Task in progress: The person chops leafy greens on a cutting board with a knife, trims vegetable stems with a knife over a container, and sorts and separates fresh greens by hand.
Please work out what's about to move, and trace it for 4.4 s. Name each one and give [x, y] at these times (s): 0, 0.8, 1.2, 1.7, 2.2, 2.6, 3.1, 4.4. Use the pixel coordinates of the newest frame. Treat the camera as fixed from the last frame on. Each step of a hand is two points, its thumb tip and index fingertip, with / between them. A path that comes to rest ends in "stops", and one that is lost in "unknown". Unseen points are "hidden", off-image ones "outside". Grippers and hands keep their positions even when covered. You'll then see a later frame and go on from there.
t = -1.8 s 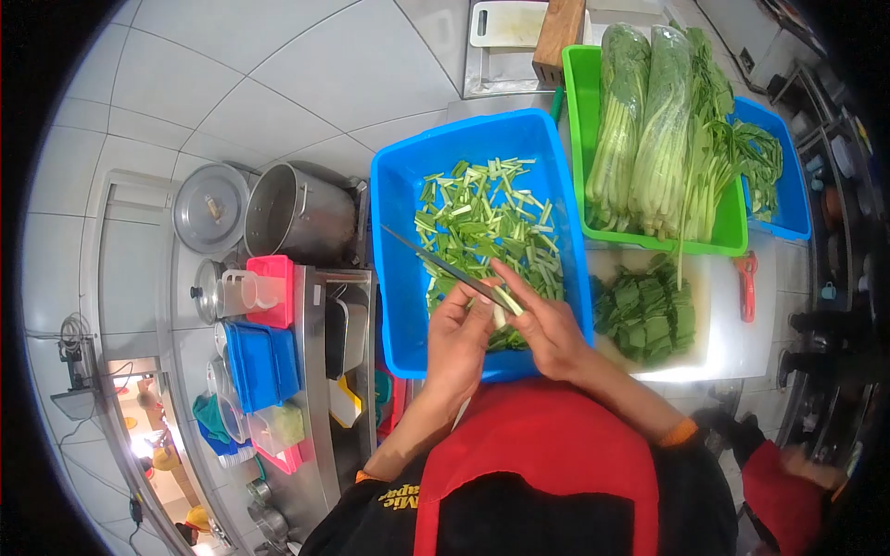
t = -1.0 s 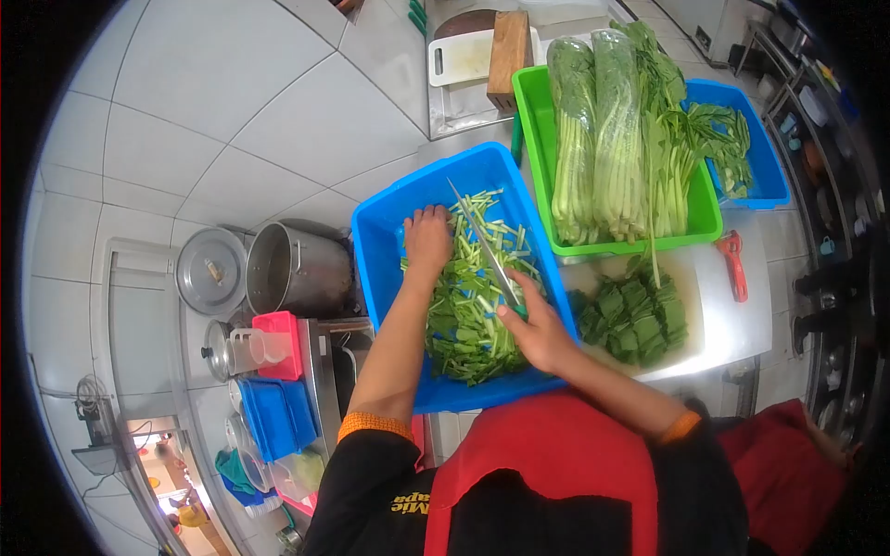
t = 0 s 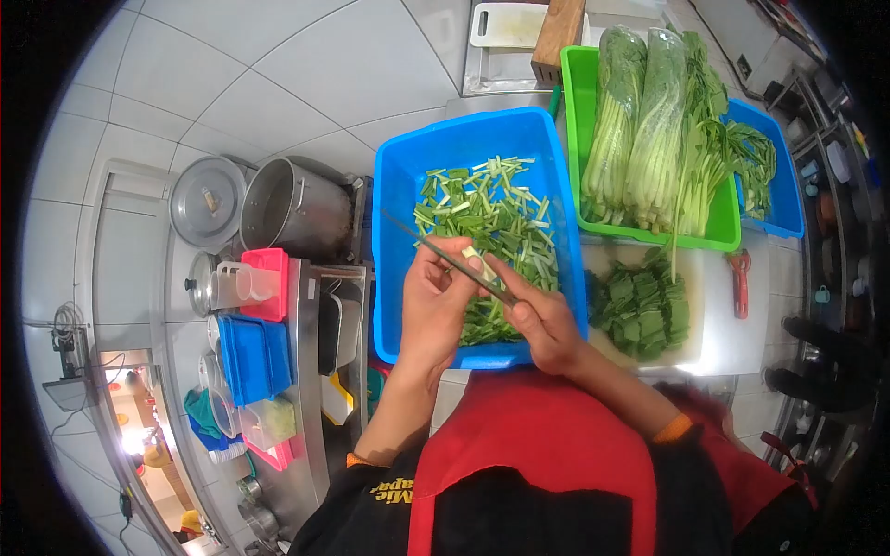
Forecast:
green-handled kitchen knife: [473, 274] [455, 281] [460, 269] [542, 236] [544, 239] [548, 238] [545, 239] [533, 233]
short pale stem piece: [474, 259] [486, 283] [496, 295] hidden hidden hidden hidden hidden
left hand: [477, 256]/[467, 237] [471, 275]/[471, 259] [473, 275]/[482, 268] [513, 295]/[523, 272] [479, 282]/[476, 255] [473, 275]/[466, 261] [476, 294]/[465, 261] [501, 280]/[492, 237]
right hand: [511, 301]/[495, 253] [503, 310]/[487, 258] [506, 300]/[499, 245] [528, 264]/[538, 231] [528, 266]/[530, 240] [531, 267]/[532, 240] [529, 269]/[528, 249] [506, 279]/[513, 257]

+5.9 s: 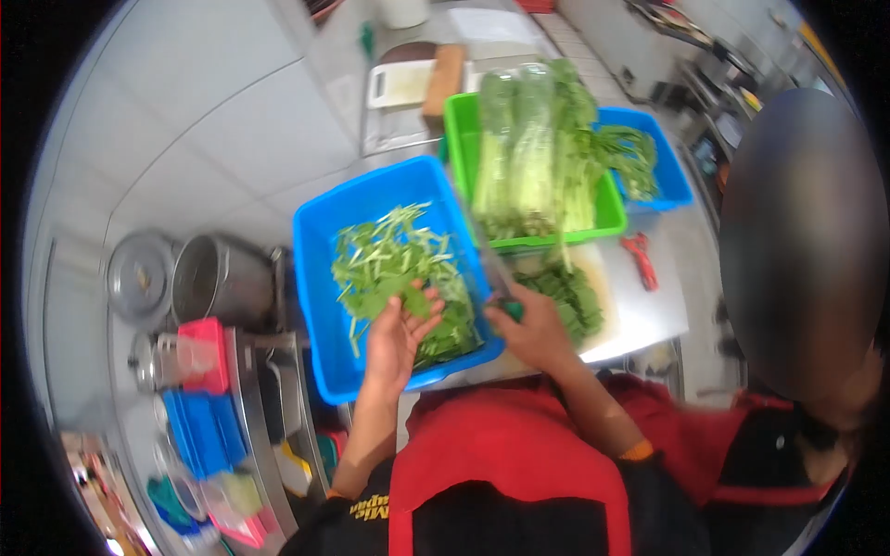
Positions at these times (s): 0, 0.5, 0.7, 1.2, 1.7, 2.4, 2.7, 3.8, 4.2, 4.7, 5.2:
green-handled kitchen knife: [491, 267] [543, 294] [583, 334] [659, 294] [735, 340] [627, 331] [616, 314] [628, 317] stops
large blue plastic tub: [396, 275] [388, 282] [399, 285] [398, 284] [362, 250] [381, 243] stops
pile of chopped leaves: [563, 297] [563, 297] [563, 297] [563, 297] [563, 297] [563, 297] [563, 297] [541, 319] [433, 272] [394, 256] [394, 256]
small cut leaf scrap: hidden hidden hidden hidden hidden hidden hidden hidden [558, 362] [558, 362] [570, 330]
left hand: [395, 289]/[421, 279] [336, 295]/[312, 264] [320, 297]/[286, 277] [319, 309]/[322, 311] [293, 283]/[297, 282] [301, 264]/[286, 257] [509, 359]/[497, 323] [526, 342]/[527, 311] [423, 318]/[411, 273] [362, 349]/[350, 331] [475, 344]/[481, 335]
right hand: [492, 306]/[495, 295] [523, 336]/[525, 334] [557, 365]/[557, 364] [640, 323]/[644, 319] [722, 358]/[727, 356] [625, 367]/[635, 350] [619, 343]/[626, 328] [561, 335]/[546, 312] [469, 288]/[440, 248] [558, 337]/[551, 326] [573, 329]/[573, 325]

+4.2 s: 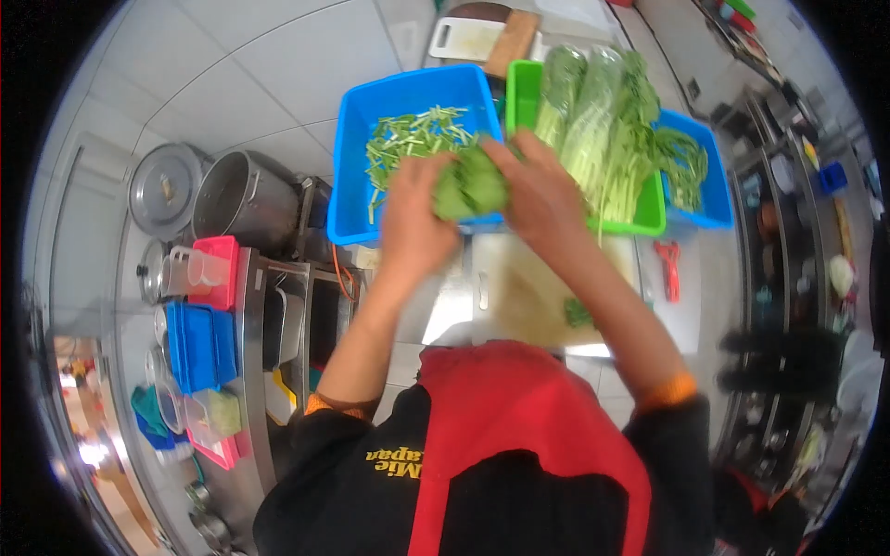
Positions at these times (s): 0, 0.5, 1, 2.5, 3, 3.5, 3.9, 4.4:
pile of chopped leaves: [469, 183] [431, 171] stops
small cut leaf scrap: [577, 313] [577, 313] [592, 287] hidden hidden hidden hidden hidden
single leaf with thin stem: [601, 211] [601, 211] [601, 211] [619, 206] [602, 256] [607, 250] [578, 244] [661, 262]
left hand: [451, 211]/[453, 155] [375, 239]/[370, 215] [494, 269]/[503, 260] [538, 251]/[536, 243] [628, 249]/[625, 240] [616, 234]/[619, 230] [578, 231]/[594, 241] [652, 279]/[653, 300]
right hand: [507, 190]/[489, 135] [582, 284]/[577, 269] [595, 290]/[596, 285] [628, 247]/[631, 235] [630, 308]/[636, 297] [650, 292]/[640, 298] [754, 261]/[742, 266] [668, 223]/[659, 225]

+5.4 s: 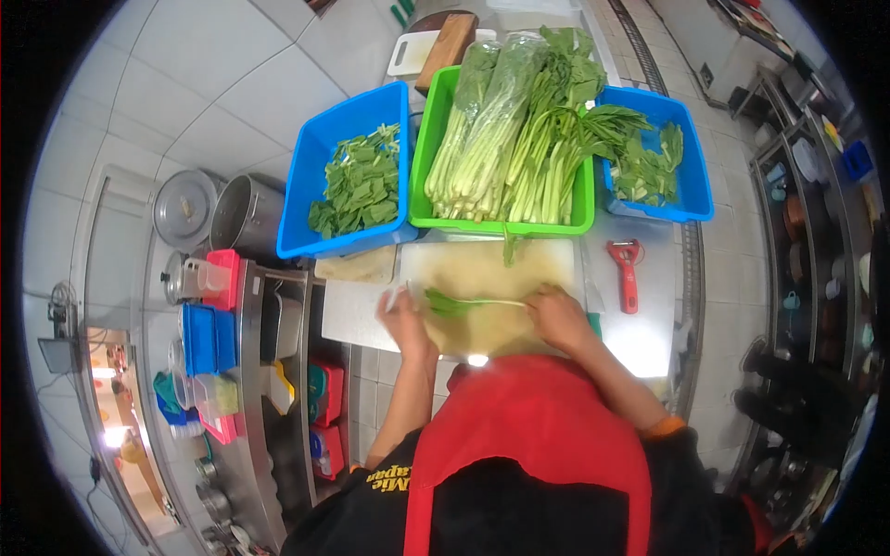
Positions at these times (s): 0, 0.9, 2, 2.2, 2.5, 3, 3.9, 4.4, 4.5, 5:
leafy green stalk: hidden hidden [539, 262] [545, 269] [563, 280] [487, 260] [445, 270] [477, 295] [476, 295] [503, 296]
left hand: [413, 280]/[412, 275] [498, 264]/[501, 242] [517, 293]/[517, 291] [511, 296]/[512, 298] [531, 301]/[534, 309] [454, 267]/[497, 287] [474, 268]/[458, 250] [380, 286]/[363, 278] [405, 288]/[396, 276] [487, 279]/[486, 269]
right hand: [527, 307]/[523, 296] [530, 166]/[533, 155] [538, 248]/[534, 223] [574, 226]/[561, 214] [593, 210]/[584, 210] [614, 198]/[632, 168] [513, 290]/[508, 282] [532, 312]/[534, 296] [531, 314]/[532, 299] [541, 212]/[542, 202]

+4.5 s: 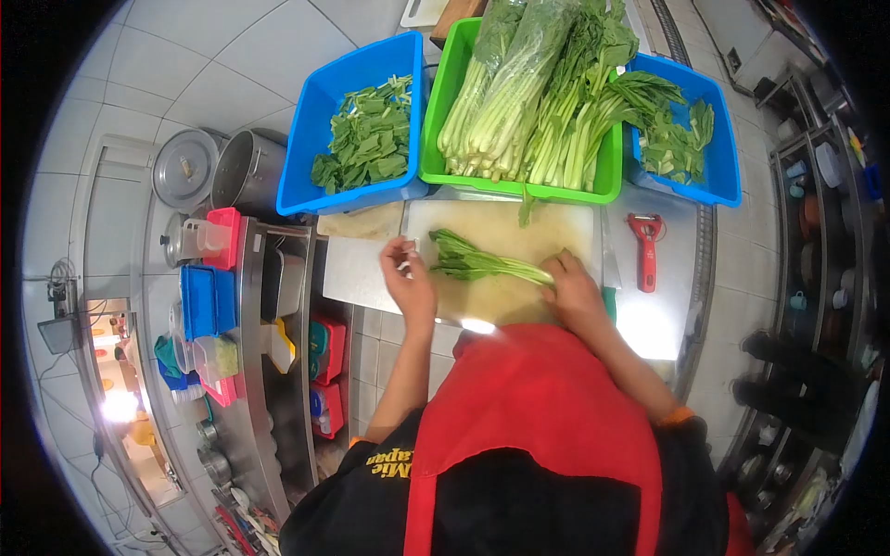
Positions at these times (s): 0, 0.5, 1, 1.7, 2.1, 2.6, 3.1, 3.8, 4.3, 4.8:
leafy green stalk: [491, 261] [530, 272] stops
leafy green stalk: hidden hidden [567, 148] [577, 142] [559, 166] [526, 174] [487, 185] [493, 192] [481, 194] [479, 201]
torn-off green leaf: hidden hidden hidden hidden [586, 249] [707, 136] hidden hidden hidden hidden
left hand: [413, 249]/[403, 236] [502, 244]/[502, 233] [522, 239]/[525, 234] [569, 149]/[586, 165] [569, 180]/[587, 180] [525, 175]/[550, 176] [532, 193]/[542, 185] [541, 212]/[535, 183] [544, 214]/[538, 197] [541, 219]/[535, 208]
right hand: [545, 284]/[547, 268] [565, 176]/[567, 166] [545, 179]/[546, 178] [601, 177]/[598, 177] [603, 255]/[594, 260] [768, 131]/[749, 120] [565, 250]/[564, 198] [574, 233]/[580, 227] [561, 238]/[566, 215] [550, 239]/[557, 222]

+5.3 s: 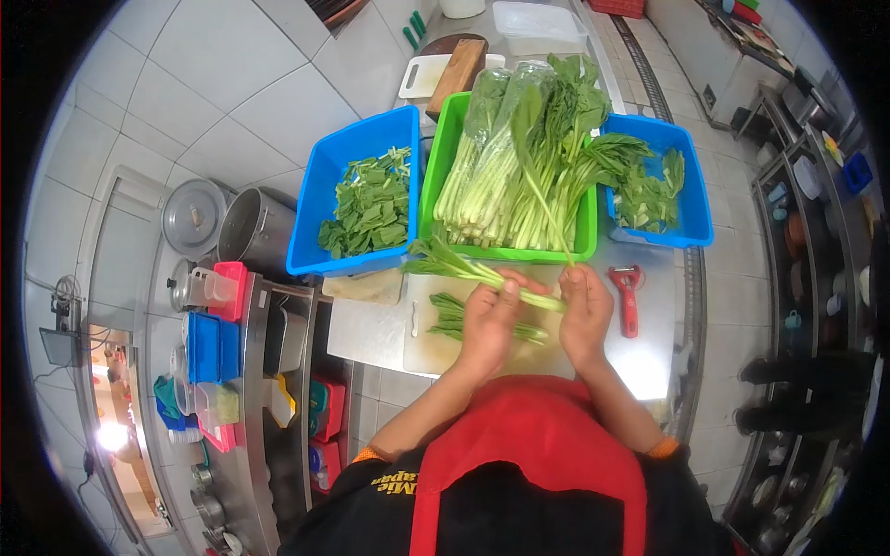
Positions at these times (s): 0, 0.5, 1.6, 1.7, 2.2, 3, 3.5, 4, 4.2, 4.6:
leafy green stalk: [480, 274] [479, 251] [419, 269] [408, 266] [385, 280] [420, 302] [516, 287] [539, 277] [543, 278] [520, 290]
long-stemmed green leaf: [537, 188] [457, 266] [462, 265] [462, 270] [463, 293] [475, 294] stops
left hand: [516, 276]/[529, 279] [510, 256]/[525, 256] [453, 263]/[457, 265] [443, 263]/[449, 267] [408, 264]/[415, 268] [383, 277]/[394, 276] [503, 324]/[525, 342] [521, 318]/[540, 322] [516, 318]/[529, 335] [503, 321]/[518, 337]
right hand: [573, 267]/[558, 275] [556, 295]/[551, 295] [546, 310]/[542, 319] [549, 313]/[545, 322] [539, 317]/[536, 314] [509, 319]/[508, 318] [521, 310]/[497, 290] [532, 270]/[532, 255] [534, 270]/[537, 250] [591, 262]/[559, 216]

